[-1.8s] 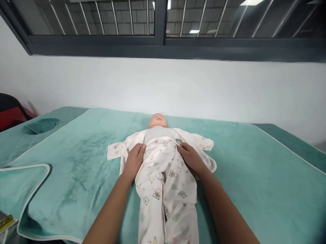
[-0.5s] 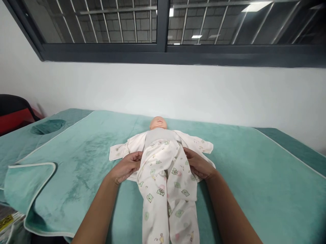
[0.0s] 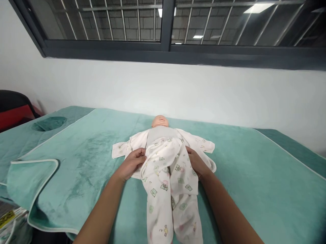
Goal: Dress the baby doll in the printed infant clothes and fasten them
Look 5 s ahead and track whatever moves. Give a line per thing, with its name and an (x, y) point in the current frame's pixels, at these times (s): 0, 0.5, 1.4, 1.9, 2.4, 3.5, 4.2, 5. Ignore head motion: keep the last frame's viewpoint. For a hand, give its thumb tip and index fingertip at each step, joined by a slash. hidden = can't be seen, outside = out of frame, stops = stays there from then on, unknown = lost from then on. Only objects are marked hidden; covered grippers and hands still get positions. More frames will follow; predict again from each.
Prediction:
white printed baby pants: (168, 179) (166, 179) (164, 178) (162, 178) (167, 177) (168, 175) (166, 170) (164, 168)
left hand: (148, 158)/(147, 158) (147, 154)/(142, 156) (148, 151)/(147, 149) (150, 153)/(149, 150) (153, 157)/(155, 160) (148, 144)/(148, 148) (151, 136)/(151, 138) (152, 136)/(149, 140)
right hand: (178, 155)/(174, 148) (174, 153)/(173, 148) (178, 155)/(174, 155) (174, 165)/(169, 161) unknown

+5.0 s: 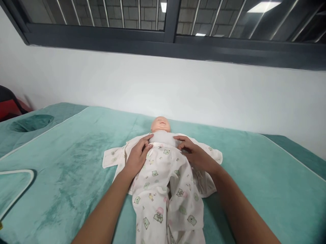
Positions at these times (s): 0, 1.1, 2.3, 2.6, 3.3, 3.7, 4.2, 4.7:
white printed baby pants: (165, 187) (164, 180) (168, 189) (167, 189) (169, 190) (169, 189) (169, 187) (168, 186)
left hand: (151, 144)/(147, 149) (147, 136)/(146, 139) (144, 151)/(146, 153) (146, 159)/(150, 161) (152, 165)/(155, 156) (152, 161)/(153, 153) (150, 154)/(151, 151) (152, 154)/(152, 151)
right hand: (180, 152)/(180, 153) (172, 134)/(175, 137) (182, 152)/(180, 155) (181, 158)/(175, 155) (180, 160)/(174, 152) (178, 158)/(173, 150) (177, 154)/(174, 148) (178, 153)/(175, 153)

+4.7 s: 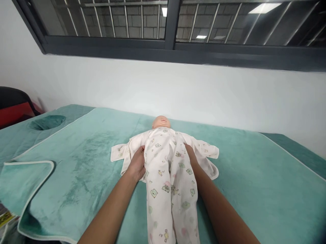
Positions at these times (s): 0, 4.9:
white printed baby pants: (169, 176) (171, 191)
left hand: (154, 148)/(154, 145) outside/(191, 243)
right hand: (178, 149)/(175, 149) outside

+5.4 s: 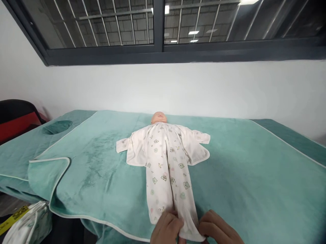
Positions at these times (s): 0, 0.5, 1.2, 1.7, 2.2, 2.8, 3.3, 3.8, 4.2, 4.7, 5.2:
white printed baby pants: (167, 168) (167, 169) (166, 161) (167, 163) (167, 165) (170, 189) stops
white printed baby shirt: (190, 144) (190, 144) (190, 144) (190, 144) (190, 144) (176, 131) (180, 135) (185, 137) (172, 137) (165, 138) (163, 141)

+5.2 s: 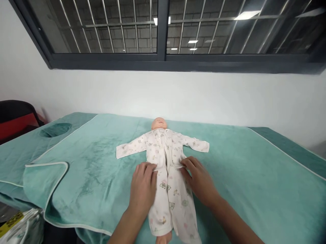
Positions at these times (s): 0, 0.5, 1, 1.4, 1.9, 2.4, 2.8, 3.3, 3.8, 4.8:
white printed baby shirt: (165, 148) (167, 148) (165, 141) (166, 134) (162, 138) stops
left hand: (155, 172)/(157, 168) (153, 156)/(155, 159) (159, 129)/(159, 131) (162, 125)/(163, 127) (160, 129)/(161, 130) (160, 129)/(160, 131) (160, 128)/(161, 130) (161, 130)/(160, 127) (158, 130)/(163, 129) (161, 127)/(161, 128)
right hand: (182, 168)/(179, 167) (178, 158)/(183, 167) (165, 130)/(168, 134) (164, 125)/(163, 129) (164, 130)/(162, 131) (162, 132)/(162, 131) (162, 132)/(162, 131) (162, 131)/(160, 131) (164, 131)/(163, 130) (164, 131)/(159, 130)

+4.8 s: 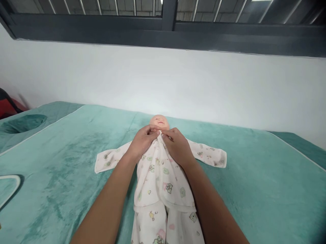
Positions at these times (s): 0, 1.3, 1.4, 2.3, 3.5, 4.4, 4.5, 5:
left hand: (161, 131)/(162, 131) (158, 135)/(156, 143) (158, 137)/(156, 144) (163, 139)/(162, 142) (164, 140)/(161, 141) (162, 145)/(161, 141) (162, 144)/(161, 141) (162, 141)/(161, 140)
right hand: (165, 136)/(158, 134) (162, 149)/(168, 149) (165, 147)/(169, 150) (167, 142)/(166, 144) (167, 144)/(166, 144) (165, 144)/(166, 144) (165, 143)/(166, 144) (167, 140)/(167, 142)

